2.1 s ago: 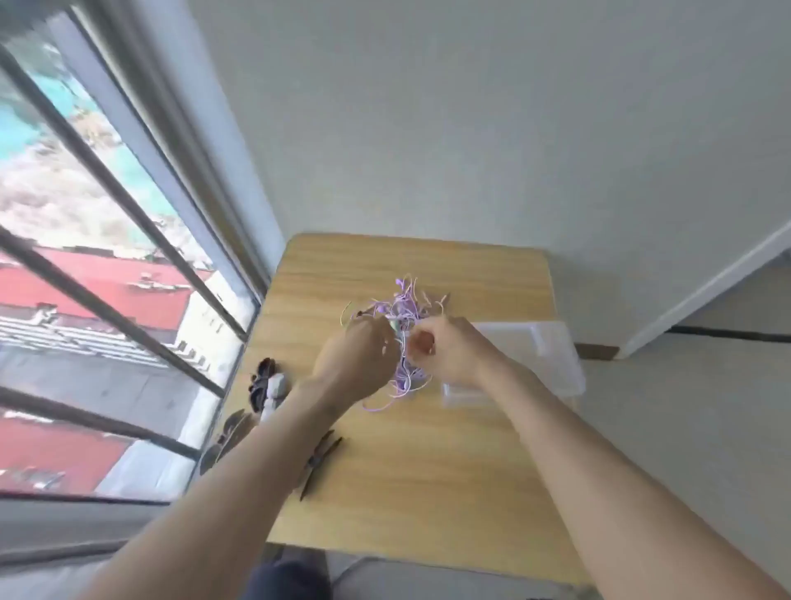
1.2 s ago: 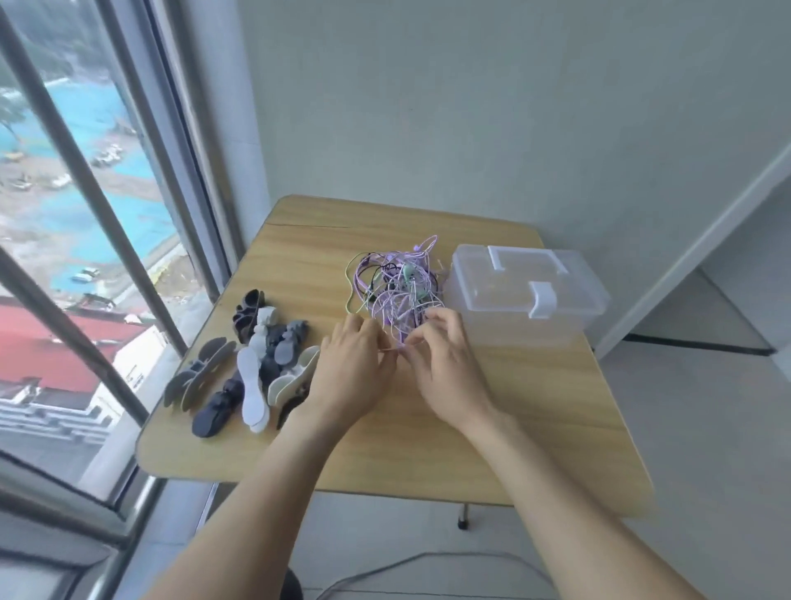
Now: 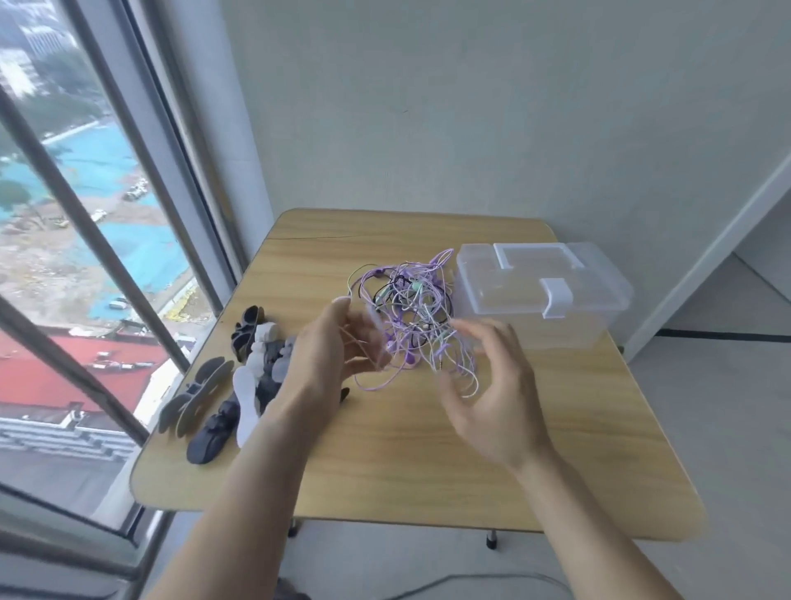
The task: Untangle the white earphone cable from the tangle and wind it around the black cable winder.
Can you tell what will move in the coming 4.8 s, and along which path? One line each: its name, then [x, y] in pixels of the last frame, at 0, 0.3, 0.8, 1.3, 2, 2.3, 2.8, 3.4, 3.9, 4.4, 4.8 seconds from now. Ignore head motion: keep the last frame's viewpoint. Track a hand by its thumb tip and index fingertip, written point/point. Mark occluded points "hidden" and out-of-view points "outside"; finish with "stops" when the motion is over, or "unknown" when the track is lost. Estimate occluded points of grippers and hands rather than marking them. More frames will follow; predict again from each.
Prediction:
white earphone cable: [447, 356] [428, 361] [511, 364] [485, 400] [476, 339] [501, 351] [509, 352] [496, 363] [507, 344] [516, 391] [497, 390]
left hand: [351, 303]/[379, 330] [396, 327]/[430, 346] [480, 406]/[478, 387] [443, 388]/[442, 384] [427, 349]/[428, 347] [433, 356]/[437, 329] [431, 366]/[445, 347] [446, 353]/[443, 365] [416, 335]/[423, 358] [380, 325]/[376, 292] [445, 392]/[468, 364]
right hand: [442, 368]/[451, 324] [423, 371]/[424, 367] [552, 327]/[537, 360] [483, 373]/[492, 393] [493, 344]/[486, 331] [517, 330]/[504, 343] [521, 330]/[510, 339] [469, 368]/[477, 391] [496, 326]/[498, 349] [486, 403]/[516, 396] [462, 375]/[465, 400]

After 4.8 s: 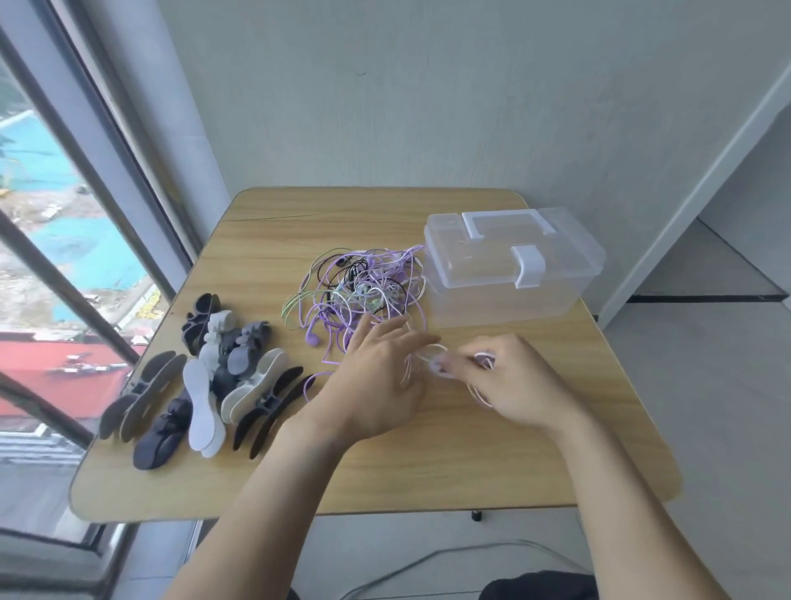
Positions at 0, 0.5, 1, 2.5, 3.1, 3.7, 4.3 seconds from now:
white earphone cable: [470, 366] [506, 349] [476, 354] [506, 333] [545, 352] [562, 363] [574, 361]
left hand: [416, 372]/[440, 341] [406, 335]/[407, 335] [411, 333]/[416, 336] [471, 348]/[441, 333] [394, 314]/[399, 345] [326, 310]/[347, 307] [360, 299]/[362, 313]
right hand: [432, 353]/[437, 379] [514, 288]/[516, 321] [441, 334]/[453, 360] [493, 296]/[501, 330] [533, 301]/[533, 326] [602, 327]/[620, 325] [442, 330]/[444, 362]

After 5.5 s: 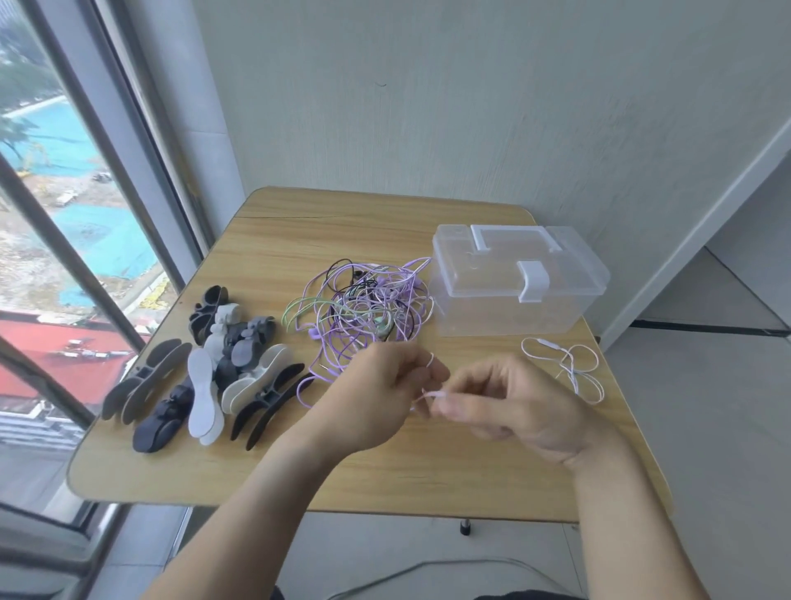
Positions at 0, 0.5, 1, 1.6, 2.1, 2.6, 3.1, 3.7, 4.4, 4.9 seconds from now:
white earphone cable: [562, 367] [568, 362] [544, 393] [480, 409] [472, 445] [520, 380] [478, 318] [534, 394] [537, 400] [388, 321]
left hand: [419, 370]/[439, 385] [405, 325]/[397, 350] [384, 305]/[397, 297] [398, 332]/[390, 343] [401, 327]/[416, 346] [332, 295]/[305, 326] [371, 328]/[356, 355] [384, 331]/[358, 361] [399, 343]/[402, 377] [342, 286]/[338, 309]
right hand: [437, 408]/[438, 422] [460, 362]/[450, 370] [401, 390]/[391, 409] [458, 335]/[450, 353] [389, 388]/[396, 415] [501, 328]/[511, 340] [447, 403]/[456, 320] [416, 335]/[415, 309] [382, 386]/[388, 396] [424, 343]/[422, 365]

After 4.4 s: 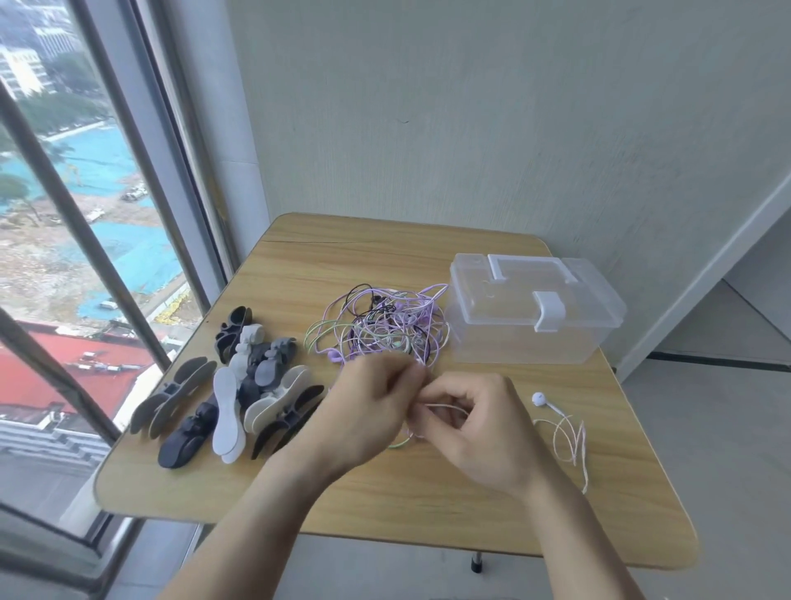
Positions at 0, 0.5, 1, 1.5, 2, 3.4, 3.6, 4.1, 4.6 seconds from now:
white earphone cable: [556, 430] [410, 347] [413, 369] [402, 344] hidden [418, 404] [372, 341] [414, 411] [412, 380]
left hand: [419, 368]/[421, 403] [367, 312]/[364, 334] [404, 367]/[426, 377] [373, 309]/[369, 339] [417, 379]/[414, 423] [420, 372]/[405, 412] [355, 315]/[376, 310] [419, 392]/[424, 424] [399, 341]/[409, 356]
right hand: [402, 411]/[408, 421] [445, 370]/[442, 391] [418, 411]/[416, 432] [447, 374]/[440, 403] [404, 419]/[402, 455] [519, 336]/[510, 367] [417, 396]/[429, 433] [440, 373]/[438, 397] [420, 358]/[398, 360]

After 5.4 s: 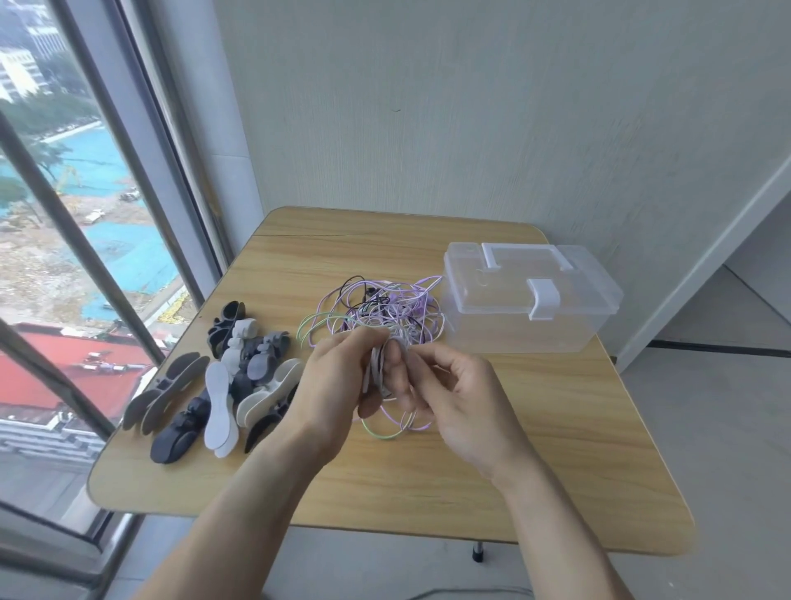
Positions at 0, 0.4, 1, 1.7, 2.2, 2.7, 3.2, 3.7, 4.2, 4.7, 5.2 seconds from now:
white earphone cable: [383, 366] [359, 360] [368, 374] [393, 373] [405, 369] [394, 378] [412, 361] [437, 365] [415, 387] [414, 367] [397, 343]
black cable winder: [267, 424] [267, 424] [267, 424] [267, 424] [293, 403] [288, 373] [366, 364] [397, 358] [408, 360] [410, 354] [371, 331]
left hand: [382, 334]/[395, 369] [358, 322]/[348, 370] [380, 356]/[378, 355] [381, 364]/[382, 373] [301, 420]/[270, 387] [301, 382]/[278, 373] [397, 376]/[386, 369] [418, 373]/[425, 358] [440, 368]/[431, 349] [436, 359]/[427, 348] [374, 335]/[375, 294]
right hand: [407, 353]/[389, 366] [375, 357]/[366, 371] [374, 373]/[368, 394] [408, 355]/[386, 377] [424, 347]/[407, 372] [409, 354]/[395, 378] [421, 339]/[413, 368] [450, 337]/[441, 368] [425, 383]/[409, 404] [424, 358]/[411, 380] [399, 340]/[402, 342]

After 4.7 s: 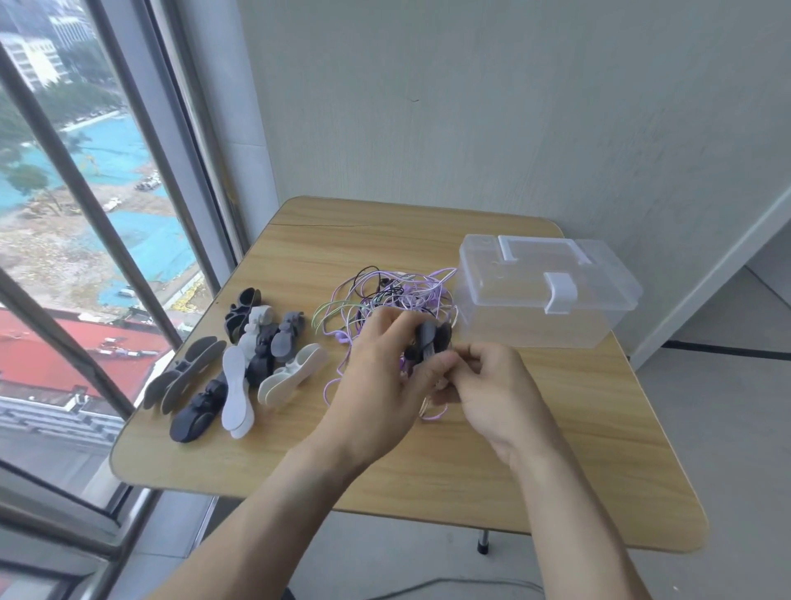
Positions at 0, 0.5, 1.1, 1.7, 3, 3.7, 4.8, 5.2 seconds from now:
white earphone cable: [429, 356] [413, 331] [413, 330] [416, 349] [434, 313] [436, 310] [611, 319] [606, 333]
black cable winder: [428, 341] [391, 316] [395, 317] [407, 332] [439, 313] [435, 298] [628, 309] [627, 329]
left hand: [452, 348]/[443, 337] [391, 323]/[393, 282] [392, 329]/[401, 301] [395, 318]/[413, 329] [446, 331]/[437, 297] [448, 307]/[459, 300] [539, 330]/[571, 257] [537, 312]/[539, 272]
right hand: [439, 348]/[425, 369] [415, 328]/[418, 331] [423, 338]/[419, 340] [442, 339]/[423, 343] [466, 318]/[466, 304] [471, 321]/[466, 313] [646, 309]/[618, 313] [634, 331]/[613, 325]

